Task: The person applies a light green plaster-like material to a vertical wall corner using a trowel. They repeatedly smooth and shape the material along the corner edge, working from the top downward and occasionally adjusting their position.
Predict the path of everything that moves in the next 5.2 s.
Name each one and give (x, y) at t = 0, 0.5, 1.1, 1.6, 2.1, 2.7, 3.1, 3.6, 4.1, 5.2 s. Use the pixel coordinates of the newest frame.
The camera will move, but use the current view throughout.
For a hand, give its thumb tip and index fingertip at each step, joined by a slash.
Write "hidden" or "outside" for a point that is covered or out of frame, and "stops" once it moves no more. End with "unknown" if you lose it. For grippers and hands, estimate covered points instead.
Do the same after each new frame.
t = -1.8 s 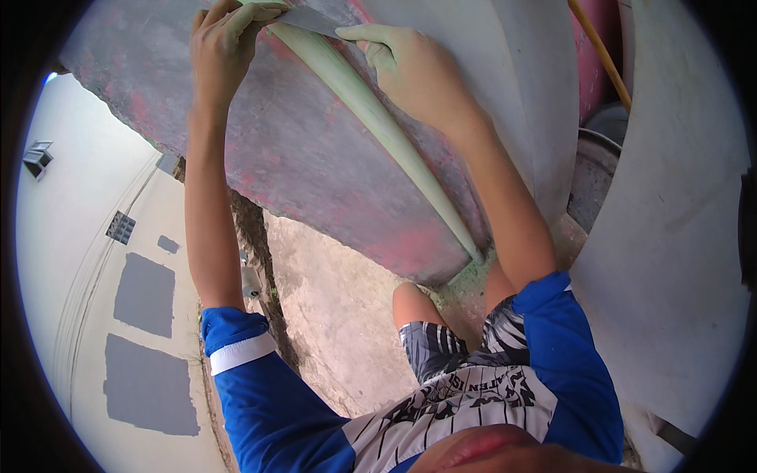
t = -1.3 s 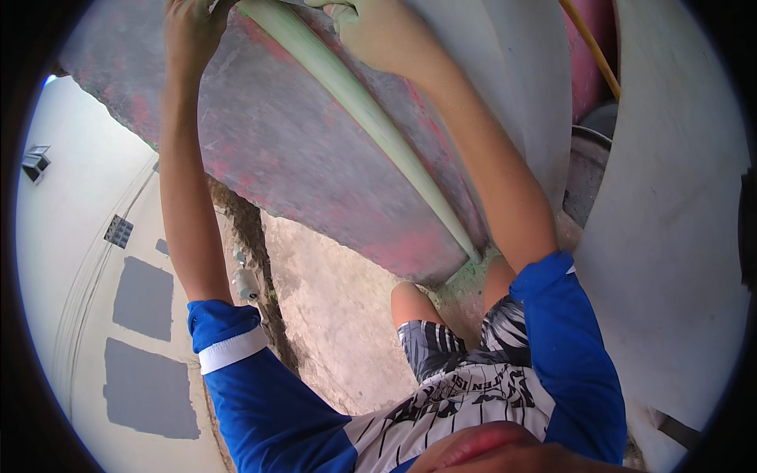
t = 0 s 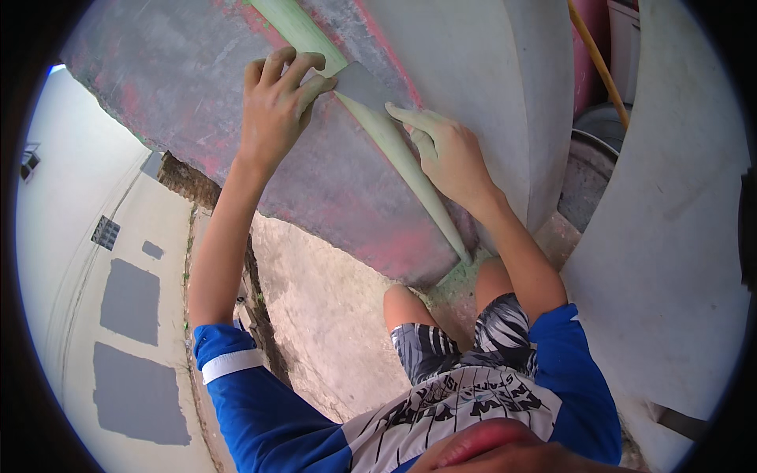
metal putty knife with wooden handle: (368, 91) (347, 65) (370, 81) (385, 122) (303, 78) (289, 80) (285, 76) (254, 39) (281, 90) (467, 285)
left hand: (311, 77)/(323, 70) (285, 63)/(297, 55) (315, 76)/(326, 70) (333, 119)/(343, 111) (263, 126)/(259, 97) (265, 135)/(263, 106) (260, 131)/(263, 105) (258, 134)/(260, 110) (255, 135)/(260, 116) (440, 264)/(456, 256)
right hand: (412, 119)/(388, 98) (396, 97)/(372, 80) (418, 109)/(394, 87) (428, 151)/(411, 131) (336, 118)/(318, 91) (314, 106)/(305, 82) (311, 102)/(304, 77) (285, 76)/(279, 53) (306, 110)/(298, 84) (482, 306)/(471, 315)

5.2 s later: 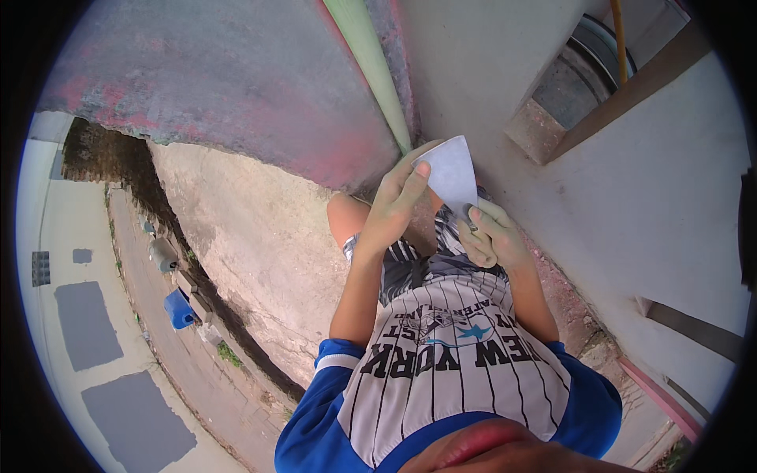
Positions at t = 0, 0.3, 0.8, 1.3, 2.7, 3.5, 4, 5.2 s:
metal putty knife with wooden handle: (454, 183) (458, 186) (479, 220) (594, 204) (529, 214) (508, 235) (484, 221) (481, 236)
left hand: (423, 161)/(434, 149) (453, 173)/(454, 156) (467, 189)/(470, 198) (556, 229)/(556, 238) (489, 248)/(487, 272) (459, 263)/(470, 259) (449, 267)/(443, 242) (443, 270)/(442, 249)
right hand: (473, 207)/(460, 220) (466, 208)/(462, 223) (475, 221)/(474, 237) (602, 196)/(576, 203) (521, 206)/(513, 206) (525, 228)/(537, 186) (501, 218)/(525, 166) (510, 199)/(488, 211)

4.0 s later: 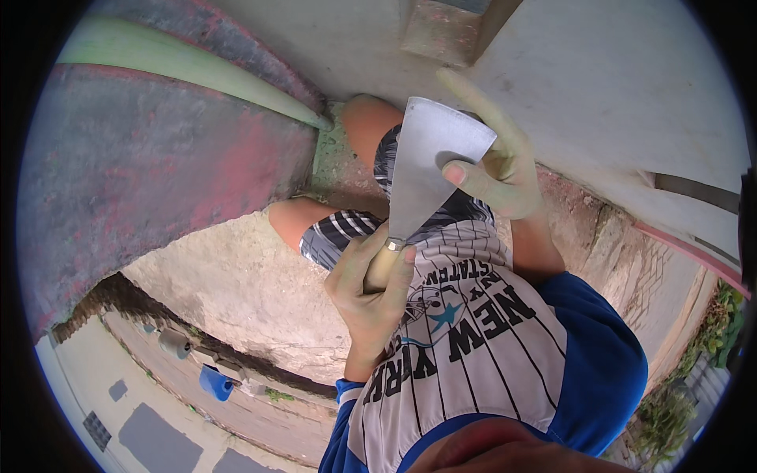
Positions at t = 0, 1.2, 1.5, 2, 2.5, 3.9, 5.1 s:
metal putty knife with wooden handle: (423, 177) (432, 193) (417, 196) (404, 197) (395, 201) (354, 128) (334, 123)
left hand: (410, 250)/(387, 224) (408, 249)/(393, 227) (397, 250)/(383, 232) (391, 249)/(373, 232) (387, 253)/(370, 236) (357, 147)/(361, 144) (342, 146)/(359, 153)
right hand: (444, 166)/(444, 79) (445, 132)/(424, 159) (433, 145)/(422, 161) (412, 151)/(399, 157) (410, 163)/(397, 166) (350, 135)/(355, 137) (329, 128)/(332, 135)

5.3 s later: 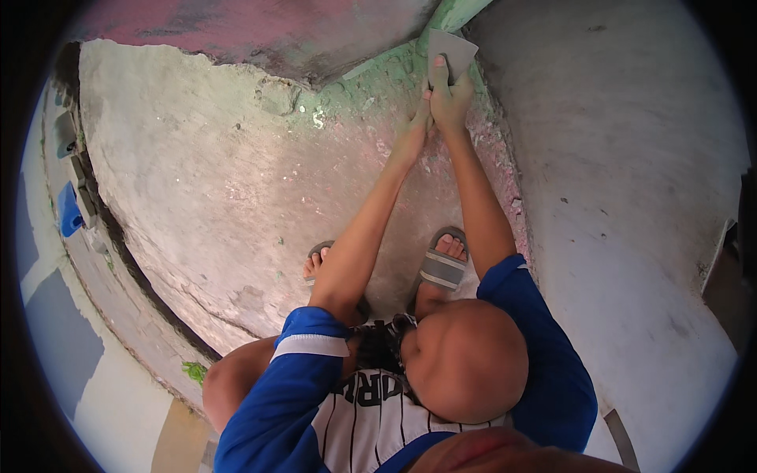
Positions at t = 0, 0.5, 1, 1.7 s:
metal putty knife with wooden handle: (448, 60) (463, 46) (443, 47) (466, 22)
left hand: (425, 93)/(431, 122) (421, 74)/(433, 105) (407, 73)/(415, 107) (422, 47)/(423, 87)
right hand: (439, 58)/(430, 69) (445, 37)/(435, 50) (432, 42)/(422, 56) (453, 16)/(446, 21)

